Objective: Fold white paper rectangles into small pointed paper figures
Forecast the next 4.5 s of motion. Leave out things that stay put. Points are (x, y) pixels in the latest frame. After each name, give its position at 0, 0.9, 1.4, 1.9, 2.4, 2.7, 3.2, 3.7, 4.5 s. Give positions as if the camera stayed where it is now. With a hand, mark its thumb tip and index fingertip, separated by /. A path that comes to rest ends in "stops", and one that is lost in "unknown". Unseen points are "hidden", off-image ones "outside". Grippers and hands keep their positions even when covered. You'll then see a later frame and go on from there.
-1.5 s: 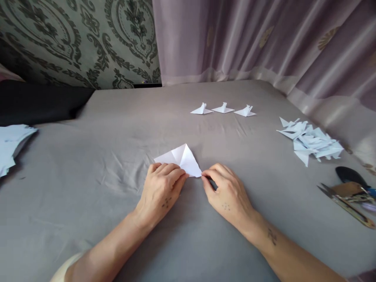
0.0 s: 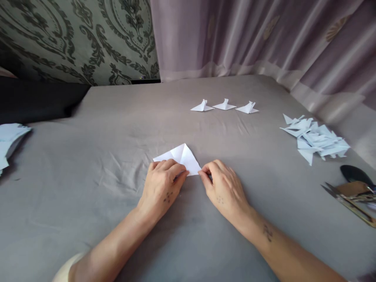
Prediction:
white folded paper: (182, 159) (180, 162) (180, 162) (180, 161) (180, 162) (180, 162) (180, 162) (188, 161) (191, 158)
left hand: (185, 172)/(185, 174) (185, 173)/(185, 174) (185, 172)/(185, 174) (183, 172)/(185, 167) (179, 171)/(179, 159) (179, 172)/(179, 160) (178, 175)/(179, 160) (176, 172)/(187, 167) (178, 177)/(180, 177)
right hand: (203, 172)/(205, 176) (206, 185)/(191, 183) (204, 186)/(191, 184) (201, 185)/(191, 182) (196, 190)/(188, 178) (196, 190)/(188, 178) (193, 190)/(182, 172) (198, 178)/(193, 169) (193, 176)/(192, 178)

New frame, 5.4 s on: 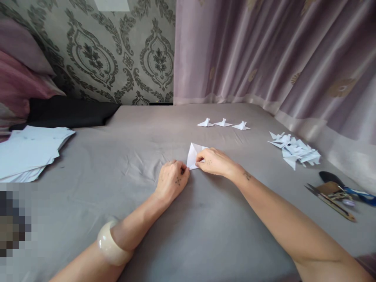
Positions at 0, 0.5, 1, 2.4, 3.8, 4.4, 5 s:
left hand: (186, 169)/(186, 173) (186, 169)/(186, 174) (183, 169)/(183, 166) (197, 177)/(198, 168) (197, 184)/(194, 180) (184, 186)/(189, 182) unknown
right hand: (200, 163)/(199, 168) (199, 163)/(198, 166) (199, 163)/(197, 166) (216, 161)/(210, 158) (206, 179)/(196, 168) (203, 182)/(194, 168) (199, 184)/(189, 169)

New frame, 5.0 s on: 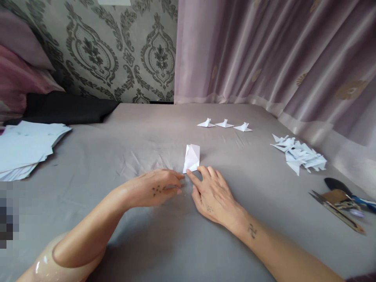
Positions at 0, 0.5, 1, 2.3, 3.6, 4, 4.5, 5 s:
white folded paper: (192, 158) (192, 159) (192, 159) (186, 183) (191, 197) (192, 199) (194, 201) (192, 198)
right hand: (197, 187)/(187, 171) (201, 185)/(192, 175) (199, 173)/(195, 169) (206, 174)/(197, 170) (202, 179)/(203, 183) (200, 183)/(204, 185) (200, 183)/(207, 188) (204, 175)/(204, 186)

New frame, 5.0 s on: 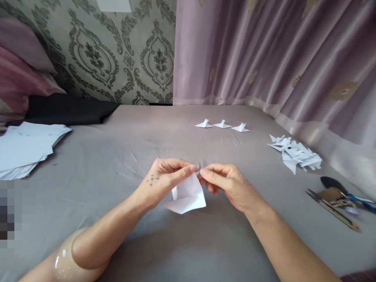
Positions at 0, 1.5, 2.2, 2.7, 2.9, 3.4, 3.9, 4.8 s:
white folded paper: (188, 194) (177, 172) (177, 165) (177, 164) stops
left hand: (198, 168)/(199, 178) (175, 157)/(181, 147) (181, 179)/(181, 185) (183, 172)/(182, 180) (183, 171)/(181, 178) (183, 172)/(181, 176) (185, 172)/(182, 178) (186, 170)/(180, 176)
right hand: (200, 172)/(200, 183) (195, 173)/(188, 174) (197, 176)/(193, 180) (197, 174)/(194, 177) (197, 174)/(194, 176) (197, 172)/(196, 175) (200, 177)/(194, 176) (199, 174)/(199, 177)

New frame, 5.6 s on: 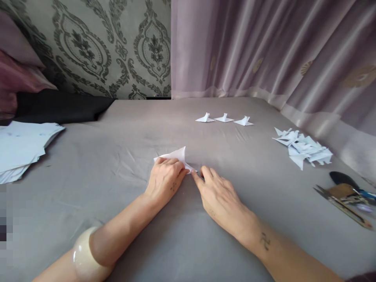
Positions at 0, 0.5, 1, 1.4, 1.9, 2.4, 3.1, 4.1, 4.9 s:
white folded paper: (177, 159) (177, 160) (176, 161) (176, 161) (188, 158) (192, 157) (191, 158) (185, 159) (194, 158)
left hand: (186, 169)/(180, 175) (187, 168)/(181, 175) (177, 170)/(175, 167) (171, 171)/(174, 163) (178, 167)/(182, 173) (179, 172)/(181, 172) (175, 170)/(176, 174) (169, 169)/(172, 165) (186, 178)/(190, 175)
right hand: (208, 187)/(193, 174) (206, 182)/(196, 183) (196, 184)/(187, 176) (187, 184)/(181, 170) (195, 174)/(192, 170) (192, 174)/(188, 173) (190, 167)/(192, 174) (190, 166)/(192, 170) (212, 168)/(206, 167)

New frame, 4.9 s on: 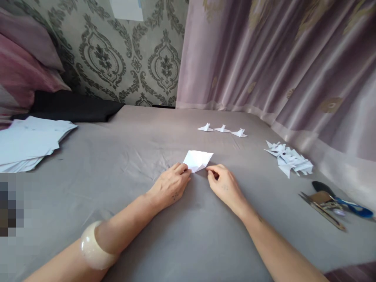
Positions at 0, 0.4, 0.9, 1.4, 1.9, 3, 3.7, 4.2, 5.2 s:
white folded paper: (197, 161) (194, 159) (193, 160) (192, 160) (192, 160) (190, 160) stops
left hand: (189, 177)/(192, 176) (190, 179)/(190, 179) (188, 184)/(194, 174) (186, 183)/(193, 175) (183, 176)/(184, 176) (180, 171)/(180, 173) (183, 170)/(180, 174) (181, 170)/(178, 174) (173, 162)/(175, 164)
right hand: (211, 170)/(206, 169) (202, 179)/(195, 171) (197, 183)/(194, 171) (200, 181)/(194, 175) (199, 179)/(192, 177) (196, 179)/(190, 174) (195, 180)/(190, 176) (192, 181)/(185, 173) (194, 184)/(186, 176)

